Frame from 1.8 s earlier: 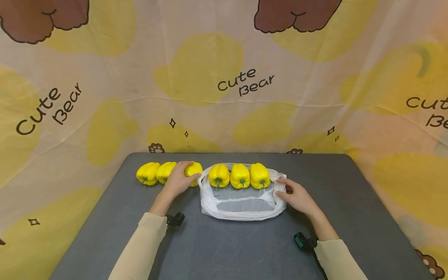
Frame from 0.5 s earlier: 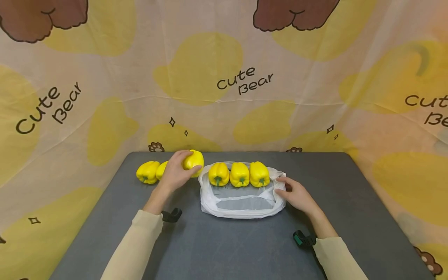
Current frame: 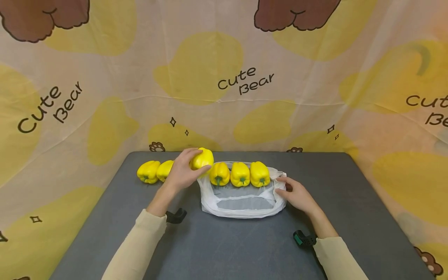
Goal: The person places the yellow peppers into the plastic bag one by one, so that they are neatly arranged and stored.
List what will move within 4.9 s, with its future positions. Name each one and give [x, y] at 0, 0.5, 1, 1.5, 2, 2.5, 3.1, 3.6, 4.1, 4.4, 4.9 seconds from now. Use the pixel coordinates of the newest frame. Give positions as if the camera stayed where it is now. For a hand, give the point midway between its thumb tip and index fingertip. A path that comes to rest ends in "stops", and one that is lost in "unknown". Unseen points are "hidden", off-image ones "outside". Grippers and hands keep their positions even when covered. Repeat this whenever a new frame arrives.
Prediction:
yellow bell pepper: [202, 161] [218, 167] [231, 177] [242, 183] [252, 191] [257, 196] [258, 197] [261, 198] stops
left hand: [203, 159] [219, 166] [232, 175] [244, 183] [254, 189] [258, 193] [257, 192] [259, 192] [261, 191] [255, 190] [240, 185]

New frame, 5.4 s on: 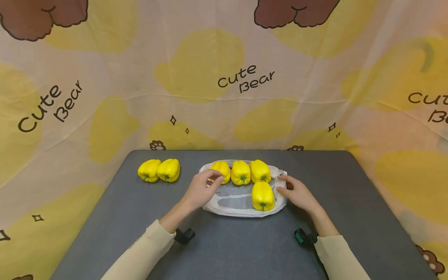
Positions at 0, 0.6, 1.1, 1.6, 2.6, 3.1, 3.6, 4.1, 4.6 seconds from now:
yellow bell pepper: [169, 170] [169, 170] [169, 170] [169, 170] [171, 170] [175, 170] [176, 170] [176, 171] [181, 168]
left hand: [220, 179] [193, 169] [173, 161] [162, 158] [166, 165] [172, 165] [173, 166] [173, 166] [177, 164]

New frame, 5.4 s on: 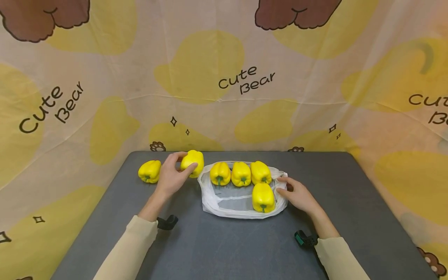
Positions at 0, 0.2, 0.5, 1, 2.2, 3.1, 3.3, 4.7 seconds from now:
yellow bell pepper: [193, 163] [197, 163] [204, 164] [218, 171] [236, 195] [240, 197] stops
left hand: [189, 160] [194, 160] [201, 161] [215, 169] [235, 191] [238, 192] [239, 192] [216, 186]

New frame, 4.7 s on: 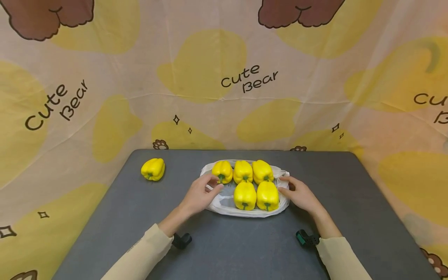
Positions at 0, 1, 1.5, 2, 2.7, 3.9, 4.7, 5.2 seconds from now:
yellow bell pepper: [153, 170] [153, 170] [153, 170] [153, 170] [154, 170] [163, 169] [179, 166] [186, 165]
left hand: [218, 184] [179, 168] [162, 159] [144, 156] [144, 165] [159, 165] [177, 163] [184, 162]

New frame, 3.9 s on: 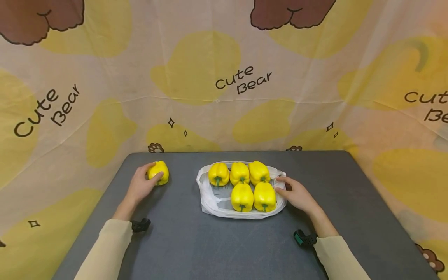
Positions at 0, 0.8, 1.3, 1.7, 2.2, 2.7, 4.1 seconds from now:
yellow bell pepper: [158, 173] [174, 169] [181, 168] [188, 167] [198, 172] [209, 182] hidden
left hand: [155, 168] [173, 166] [180, 165] [187, 164] [197, 170] [208, 180] unknown

